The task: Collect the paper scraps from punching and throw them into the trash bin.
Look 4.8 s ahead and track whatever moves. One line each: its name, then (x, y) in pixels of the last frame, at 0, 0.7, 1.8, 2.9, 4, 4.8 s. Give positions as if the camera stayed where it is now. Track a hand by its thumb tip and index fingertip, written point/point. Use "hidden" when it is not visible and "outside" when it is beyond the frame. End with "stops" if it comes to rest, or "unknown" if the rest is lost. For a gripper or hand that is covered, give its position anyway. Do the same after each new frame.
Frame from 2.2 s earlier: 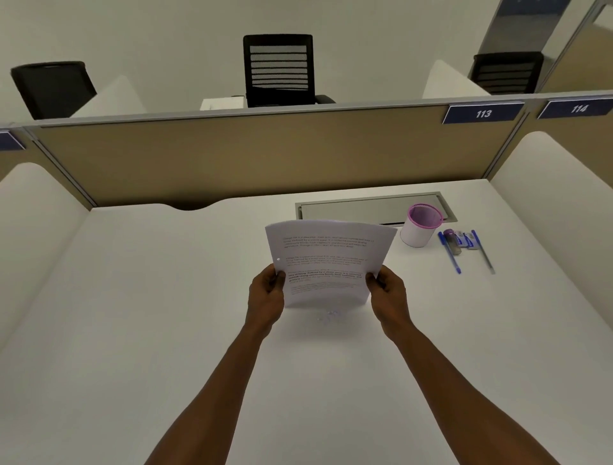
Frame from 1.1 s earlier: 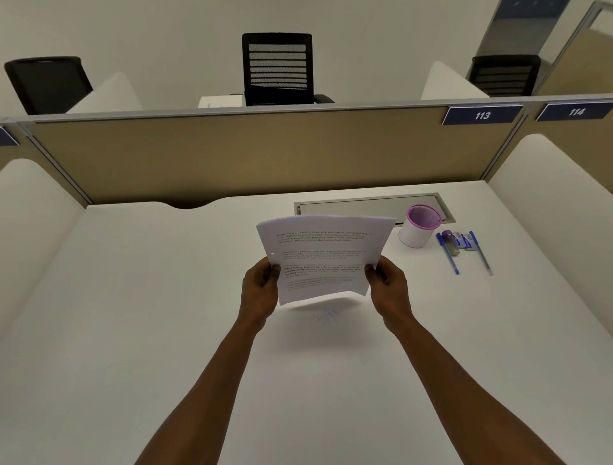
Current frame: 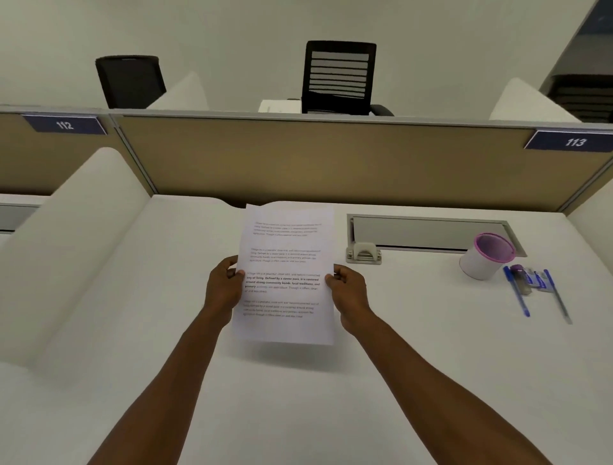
stack of printed paper sheets: (286, 273) (281, 261) stops
left hand: (241, 272)/(244, 259) (241, 255)/(243, 247) (252, 257)/(242, 252) (358, 301)/(352, 276) (371, 357)/(353, 332) (377, 368)/(368, 341)
right hand: (326, 278)/(321, 271) (317, 264)/(310, 265) (321, 270)/(315, 268) (426, 291)/(442, 267) (392, 337)/(380, 315) (400, 362)/(387, 345)

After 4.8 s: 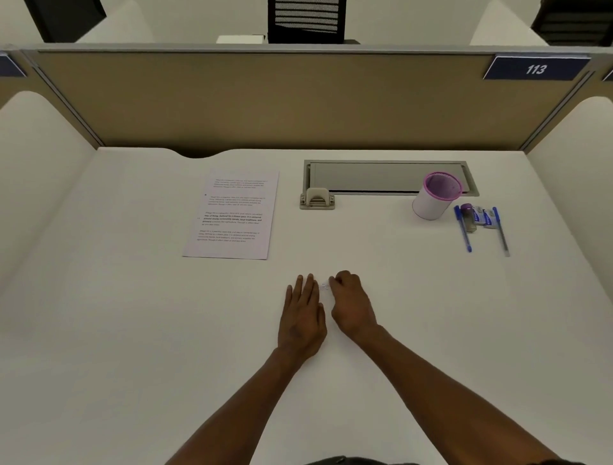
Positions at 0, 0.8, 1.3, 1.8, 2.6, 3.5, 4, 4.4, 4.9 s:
bunch of white paper scraps: (325, 286) (323, 289) (321, 288) (322, 288) hidden (343, 267) (452, 165) hidden hidden
left hand: (317, 303)/(313, 280) (309, 301)/(304, 283) (305, 290)/(305, 279) (310, 293)/(316, 291) (298, 294)/(293, 270) stops
right hand: (342, 297)/(331, 283) (353, 282)/(342, 268) (331, 292)/(335, 278) (320, 296)/(323, 289) (318, 292)/(316, 294) (344, 269)/(341, 264) (452, 166)/(450, 166) (438, 184)/(439, 179) (431, 185)/(438, 181)

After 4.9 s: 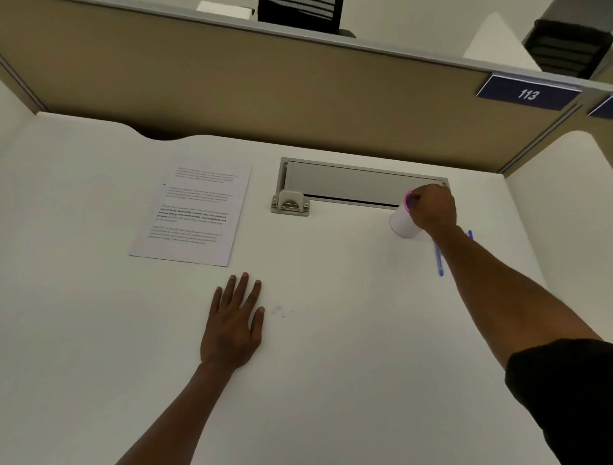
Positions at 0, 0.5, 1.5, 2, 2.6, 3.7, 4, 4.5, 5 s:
pinch of white paper scraps: (281, 311) (281, 311) (281, 311) (281, 311) (281, 311) hidden hidden (338, 271) (442, 188)
right hand: (411, 203)/(419, 199) (326, 276)/(314, 271) (314, 304)/(309, 296) (281, 319)/(272, 300) (313, 328)/(303, 304) (290, 323)/(285, 327) (286, 331)/(284, 335) (340, 272)/(340, 269) (440, 187)/(444, 185)

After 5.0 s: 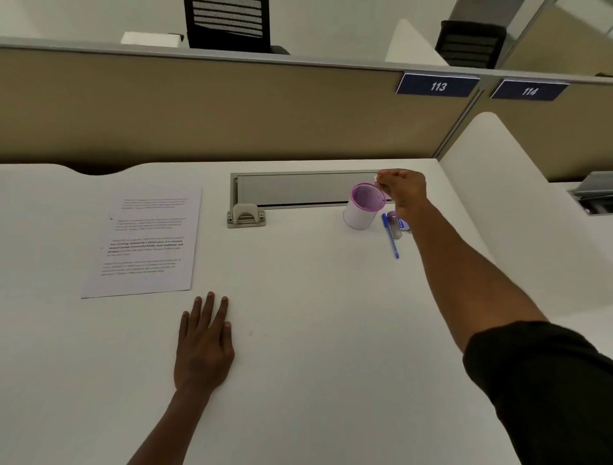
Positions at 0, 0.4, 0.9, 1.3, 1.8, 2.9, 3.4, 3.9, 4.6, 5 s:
tiny white paper scraps: (251, 333) (251, 333) (251, 333) (251, 333) hidden hidden hidden (288, 298) hidden hidden
right hand: (377, 178)/(380, 176) (366, 195)/(365, 190) (358, 192)/(357, 195) (276, 309)/(264, 306) (251, 339)/(251, 327) (261, 346)/(253, 350) (254, 350)/(250, 352) (293, 301)/(291, 296) (372, 188)/(369, 185) (370, 183)/(369, 183)

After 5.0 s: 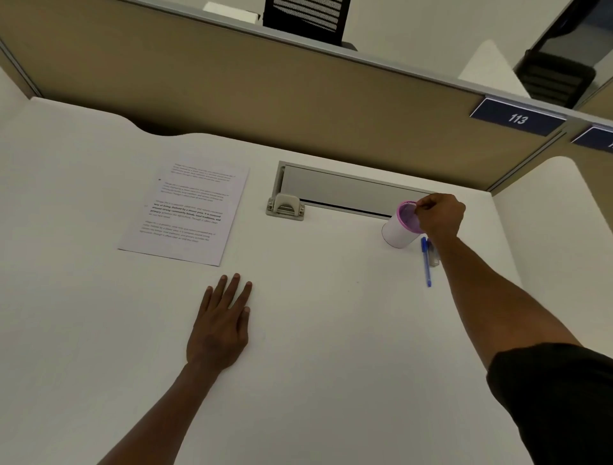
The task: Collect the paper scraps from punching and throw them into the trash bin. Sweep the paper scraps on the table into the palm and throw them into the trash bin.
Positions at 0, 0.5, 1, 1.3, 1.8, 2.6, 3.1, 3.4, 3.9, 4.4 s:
left hand: (243, 308)/(245, 282) (244, 309)/(246, 283) (219, 331)/(220, 306) (210, 334)/(212, 310) (169, 390)/(170, 356) (177, 416)/(163, 383) (133, 463)/(111, 436) outside outside outside
right hand: (422, 204)/(420, 204) (422, 205)/(417, 202) (279, 340)/(298, 299) (313, 284)/(334, 259) (250, 351)/(266, 311) (269, 353)/(257, 329) (250, 335)/(247, 333) (239, 393)/(221, 374) (231, 417)/(208, 411) (226, 442)/(210, 416)

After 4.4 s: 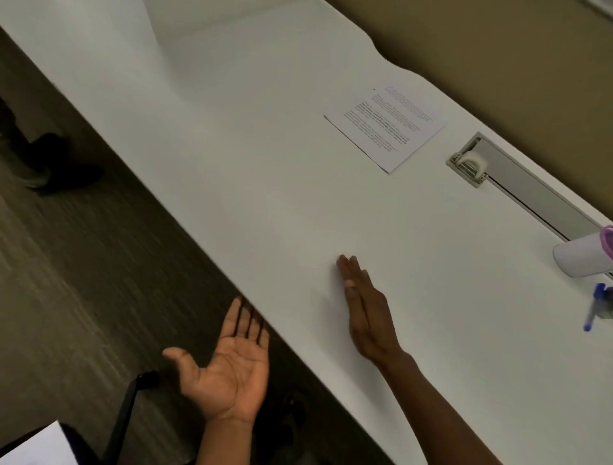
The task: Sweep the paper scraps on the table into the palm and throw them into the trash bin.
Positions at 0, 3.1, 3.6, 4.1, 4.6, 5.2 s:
handful of white punched paper dots: hidden (277, 350) (267, 353) (256, 357) (326, 307) (548, 256)
left hand: (178, 334)/(244, 302) (212, 375)/(251, 315) unknown
right hand: (350, 283)/(341, 261) (315, 307)/(318, 274) unknown

